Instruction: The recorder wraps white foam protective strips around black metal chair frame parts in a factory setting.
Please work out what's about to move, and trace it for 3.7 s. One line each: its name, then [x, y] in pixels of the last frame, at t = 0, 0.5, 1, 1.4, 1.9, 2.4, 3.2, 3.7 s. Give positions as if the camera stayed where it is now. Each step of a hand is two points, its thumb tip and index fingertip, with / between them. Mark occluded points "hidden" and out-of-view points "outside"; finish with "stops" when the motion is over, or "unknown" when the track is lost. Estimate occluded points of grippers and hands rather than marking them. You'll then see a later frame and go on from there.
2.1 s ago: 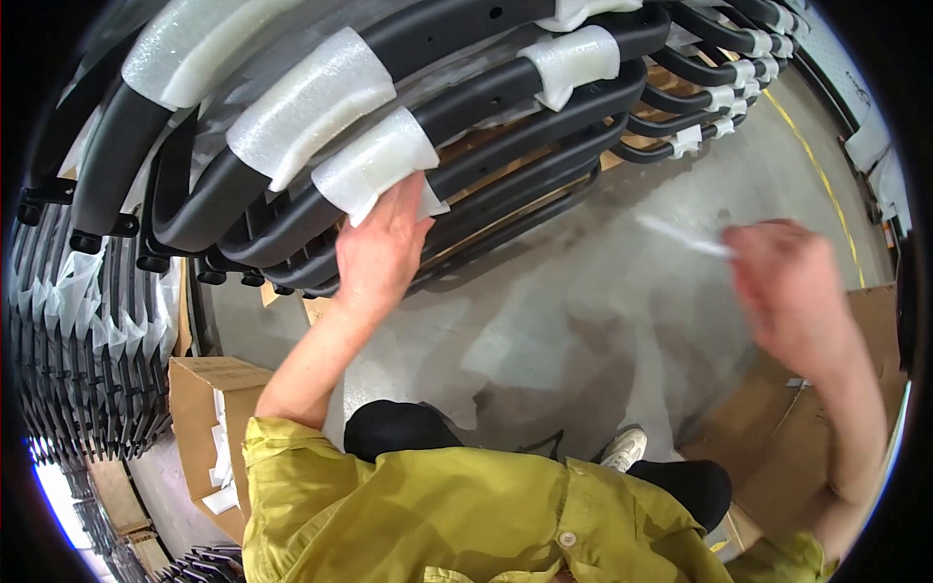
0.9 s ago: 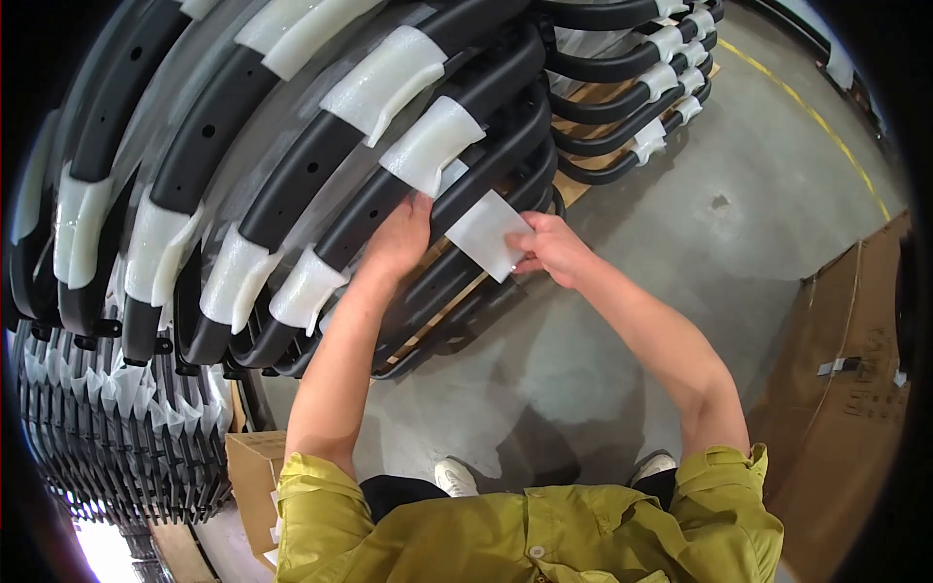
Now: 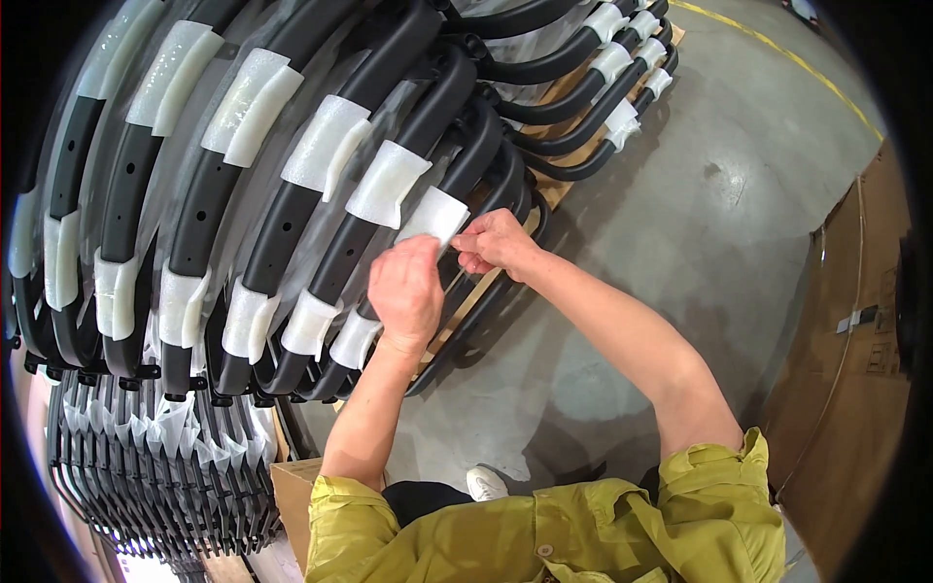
white foam strip: [433, 219] [445, 212] [434, 205] [444, 213] [451, 208] [458, 202] [460, 190] [460, 190]
left hand: [434, 253]/[432, 243] [444, 228]/[435, 201] [431, 248]/[413, 207] [427, 219]/[419, 215] [437, 226]/[437, 215] [431, 230]/[428, 220] [462, 217]/[432, 186] [440, 227]/[419, 220]
right hand: [457, 242]/[461, 248] [473, 249]/[476, 255] [422, 226]/[431, 240] [460, 205]/[474, 199] [463, 237]/[428, 218] [504, 234]/[483, 206] unknown

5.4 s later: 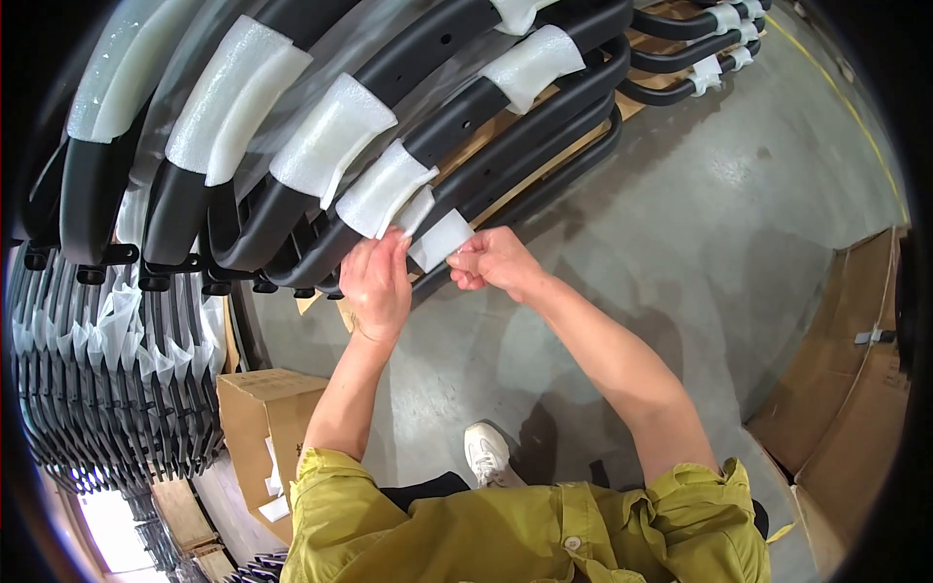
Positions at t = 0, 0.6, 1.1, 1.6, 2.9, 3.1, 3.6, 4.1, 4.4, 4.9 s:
white foam strip: [439, 239] [433, 214] [427, 209] [420, 223] stops
white foam strip: hidden hidden hidden hidden hidden hidden [654, 290] [601, 196] [558, 162] [556, 150]
left hand: [400, 240]/[395, 236] [424, 234]/[414, 207] [432, 224]/[423, 201] [406, 227]/[416, 202] [419, 233]/[389, 228] [445, 283]/[435, 251] [656, 297]/[654, 274] [550, 151]/[536, 113] [526, 105]/[496, 94] [534, 123]/[523, 108]
right hand: [448, 259]/[451, 264] [441, 247]/[451, 265] [455, 201]/[454, 227] [458, 223]/[425, 197] unknown

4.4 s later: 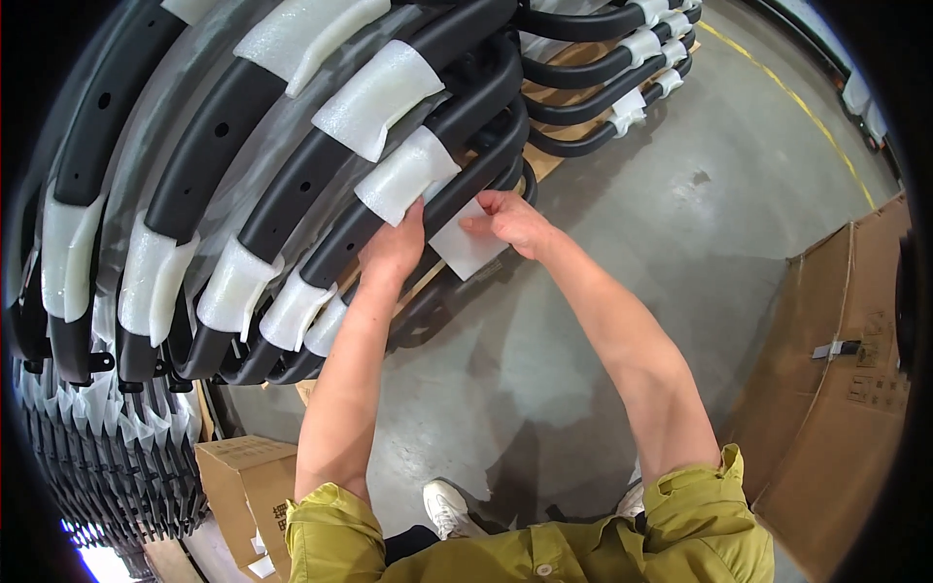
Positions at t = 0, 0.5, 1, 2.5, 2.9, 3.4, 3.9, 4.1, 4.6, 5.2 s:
white foam strip: [466, 240] [458, 233] [471, 231] [476, 459] [464, 474] [468, 478] [471, 479] [473, 479] [483, 482] [473, 479]
left hand: [424, 194]/[401, 182] [428, 216]/[418, 201] [443, 236]/[422, 199] [516, 438]/[509, 415] [487, 424]/[496, 405] [496, 432]/[505, 409] [501, 435]/[509, 412] [504, 437]/[512, 415] [509, 440]/[506, 414] [509, 429]/[517, 406]
right hand: [465, 223]/[457, 212] [471, 247]/[468, 250] [491, 248]/[490, 254] [552, 416]/[526, 400] [579, 417]/[571, 408] [577, 427]/[557, 430] [580, 431]/[558, 434] [577, 437]/[566, 437] [563, 414]/[566, 411] [573, 426]/[554, 420]

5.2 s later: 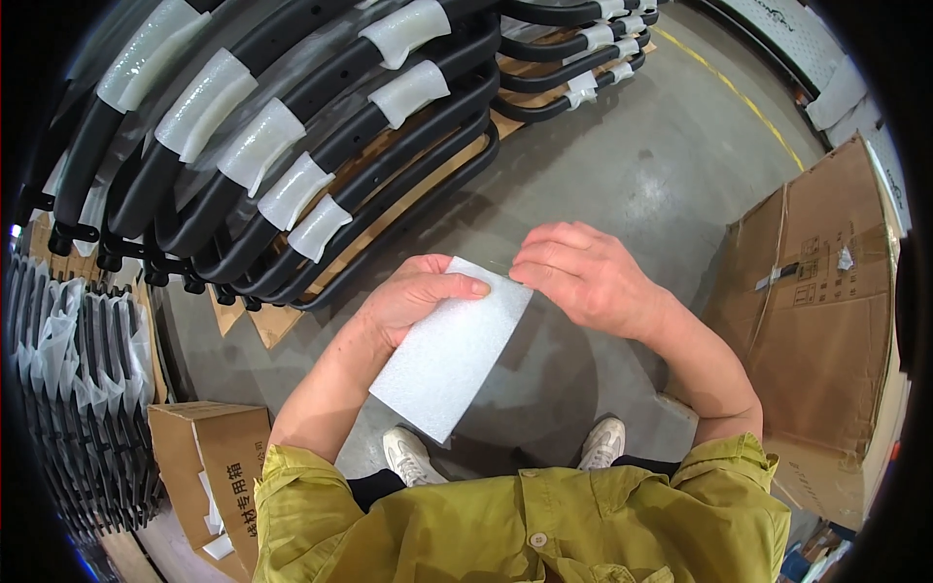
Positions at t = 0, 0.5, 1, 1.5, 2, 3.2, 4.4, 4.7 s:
white foam strip: [452, 350] [460, 352] [470, 355] [486, 344] [476, 351] [450, 353] [467, 188] [425, 165]
left hand: [486, 290]/[490, 281] [494, 295]/[499, 287] [500, 304]/[499, 294] [506, 284]/[504, 287] [511, 280]/[506, 287] [493, 319]/[498, 304] [409, 159]/[405, 139] [386, 122]/[362, 126]
right hand: [544, 284]/[528, 270] [546, 300]/[533, 286] [535, 275]/[537, 271] [528, 265]/[526, 271] [545, 251]/[536, 256] [528, 275]/[520, 280] [499, 203]/[496, 205] [444, 169]/[440, 172]

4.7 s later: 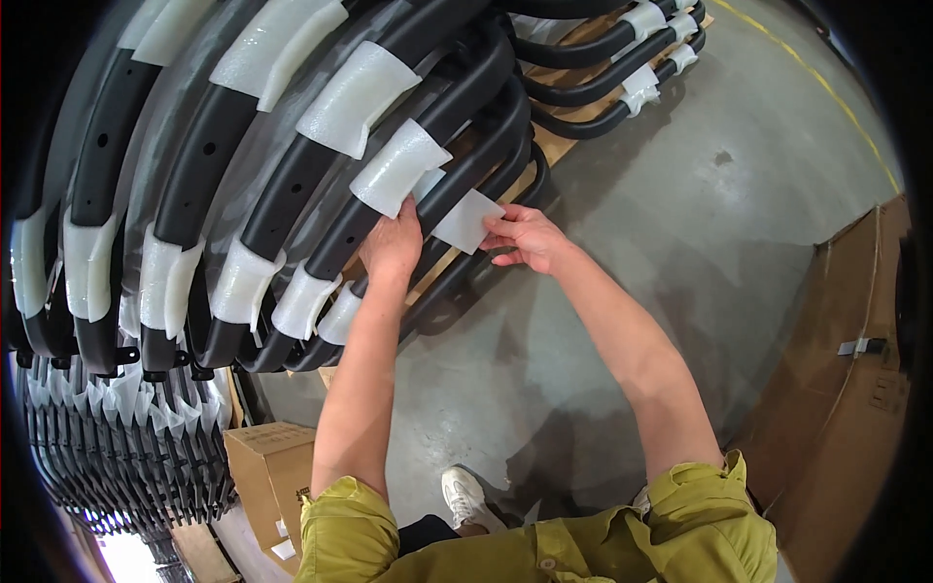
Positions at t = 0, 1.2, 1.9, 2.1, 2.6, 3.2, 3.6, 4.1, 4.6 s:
white foam strip: [464, 219] [460, 189] [452, 193] [450, 178] [445, 199] stops
left hand: [403, 184]/[385, 184] [455, 220]/[461, 189] [452, 226]/[432, 178] [456, 213]/[439, 178] [428, 175]/[417, 182] [410, 191]/[405, 191] [412, 190]/[409, 189] [496, 288]/[492, 243] [493, 370]/[502, 332]
right hand: [486, 220]/[484, 221] [470, 219]/[477, 231] [449, 189]/[453, 215] [458, 167]/[451, 206] unknown

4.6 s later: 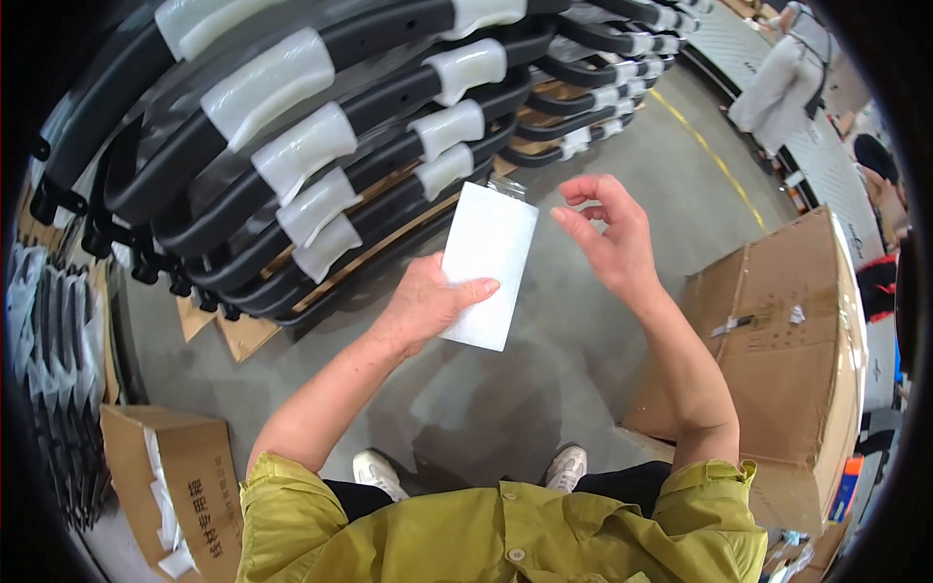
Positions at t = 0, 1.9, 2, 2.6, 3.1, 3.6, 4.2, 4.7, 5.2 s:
white foam strip: [485, 265] [387, 317] [372, 297] [346, 291] [345, 284] [340, 276] [341, 275] [349, 270] [348, 265]
left hand: [503, 284]/[493, 268] [347, 302]/[342, 284] [347, 298]/[341, 272] [305, 272]/[294, 262] [314, 275]/[302, 269] [328, 298]/[334, 289] [345, 276]/[326, 255] [334, 294]/[330, 271] [336, 277]/[326, 273]
right hand: [551, 218]/[560, 199] [403, 320]/[397, 321] [388, 296]/[382, 297] [360, 310]/[358, 307] [356, 300]/[358, 307] [348, 285]/[350, 291] [348, 289]/[358, 302] [339, 271]/[344, 290] [368, 258]/[362, 261]

